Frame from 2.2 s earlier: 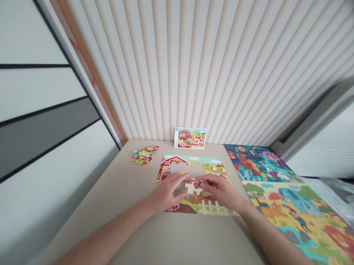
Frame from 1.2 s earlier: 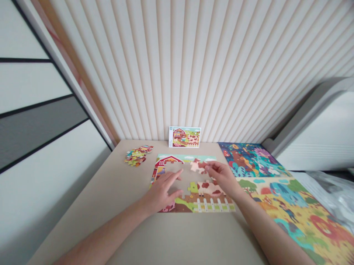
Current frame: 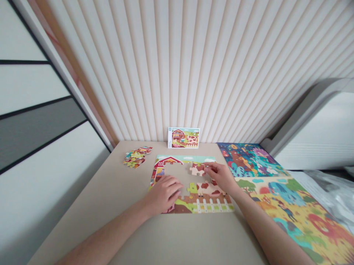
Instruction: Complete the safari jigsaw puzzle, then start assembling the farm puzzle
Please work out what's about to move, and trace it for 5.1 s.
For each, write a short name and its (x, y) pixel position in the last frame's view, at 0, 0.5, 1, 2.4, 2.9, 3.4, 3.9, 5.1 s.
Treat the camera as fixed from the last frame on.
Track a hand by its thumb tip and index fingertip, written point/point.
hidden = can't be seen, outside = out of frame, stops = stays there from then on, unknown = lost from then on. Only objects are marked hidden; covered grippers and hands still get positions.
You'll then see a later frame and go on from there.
cow-patterned puzzle piece: (197, 170) (194, 177) (195, 177) (197, 175) (196, 175) (202, 175) (204, 177) (204, 178)
left hand: (179, 192)/(184, 190) (183, 195)/(190, 186) (187, 190)/(193, 182) (192, 180)/(197, 170) (185, 173)/(189, 168) (188, 176)/(193, 173) (194, 184)/(199, 181) (196, 188)/(203, 185)
right hand: (204, 169)/(201, 167) (214, 164)/(211, 163) (212, 170)/(207, 169) (204, 172)/(200, 170) (203, 173)/(200, 171) (209, 172)/(208, 172) (213, 175)/(211, 173) (214, 177)/(210, 177)

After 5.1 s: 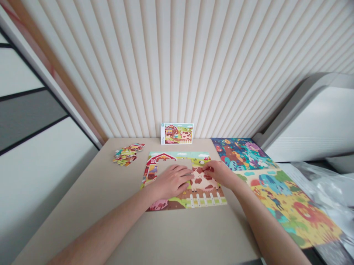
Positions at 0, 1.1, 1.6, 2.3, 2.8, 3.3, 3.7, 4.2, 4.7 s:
yellow-green puzzle piece: hidden hidden hidden hidden hidden (126, 156) (126, 156) (129, 159) (152, 164)
left hand: (189, 184)/(196, 180) (189, 182)/(197, 179) (191, 181)/(198, 177) (191, 182)/(197, 177) (154, 168)/(158, 167) (119, 161)/(122, 156) (126, 161)/(129, 154) (128, 165)/(129, 154) (147, 174)/(149, 159)
right hand: (207, 172)/(204, 172) (205, 172)/(202, 174) (205, 175)/(200, 173) (205, 171)/(203, 173) (206, 168)/(207, 171) (208, 162)/(206, 159) (207, 162)/(205, 158) (207, 162)/(205, 158) (208, 159)/(205, 159)

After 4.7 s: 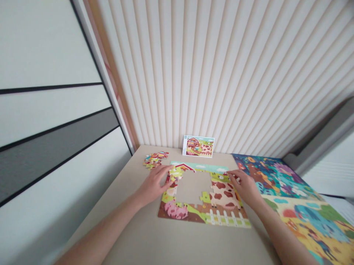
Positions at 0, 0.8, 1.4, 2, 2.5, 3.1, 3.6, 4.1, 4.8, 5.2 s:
yellow-green puzzle piece: (176, 172) (197, 198) (193, 189) (200, 182) (205, 176) stops
left hand: (171, 180)/(174, 167) (189, 206)/(197, 193) (186, 196)/(191, 184) (195, 187)/(199, 179) (203, 181)/(206, 177) (202, 180)/(206, 177) (206, 185)/(212, 181) (204, 184)/(211, 180) (202, 180)/(209, 177) (202, 181)/(209, 178)
right hand: (230, 176)/(226, 175) (202, 199)/(199, 194) (233, 173)/(230, 174) (231, 175)/(228, 175) stops

